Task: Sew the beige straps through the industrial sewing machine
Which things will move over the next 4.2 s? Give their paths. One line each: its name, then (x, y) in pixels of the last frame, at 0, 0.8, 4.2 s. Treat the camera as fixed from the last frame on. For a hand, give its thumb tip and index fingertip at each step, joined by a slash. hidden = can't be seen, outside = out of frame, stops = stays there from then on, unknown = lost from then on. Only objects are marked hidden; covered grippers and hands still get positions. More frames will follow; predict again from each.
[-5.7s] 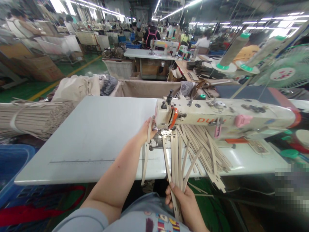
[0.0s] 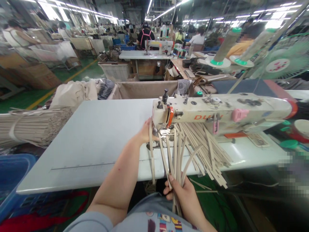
right hand: (169, 172)/(169, 176) (172, 179)/(171, 184) (174, 175)/(170, 175)

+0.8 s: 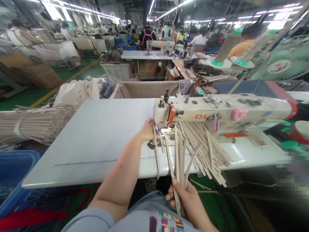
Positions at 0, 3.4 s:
right hand: (172, 176)/(171, 182) (174, 173)/(170, 173)

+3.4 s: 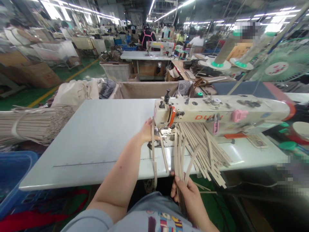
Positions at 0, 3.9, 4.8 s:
bunch of beige straps: (181, 168) (188, 163) (189, 149)
right hand: (175, 174)/(170, 174) (181, 170)/(176, 171) (193, 163)/(194, 164)

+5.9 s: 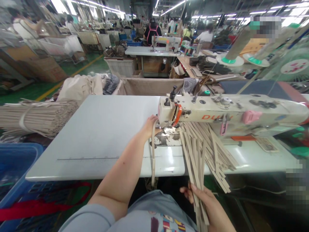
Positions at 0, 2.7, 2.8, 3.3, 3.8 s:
bunch of beige straps: (196, 171) (183, 169) stops
short beige strap: hidden (165, 155) (166, 154) (165, 143) hidden
left hand: (160, 131)/(161, 121) (160, 138)/(161, 122) stops
right hand: (189, 182)/(189, 192) (174, 180)/(172, 183) (175, 180)/(172, 180) (177, 182)/(172, 183) (177, 182)/(173, 185)

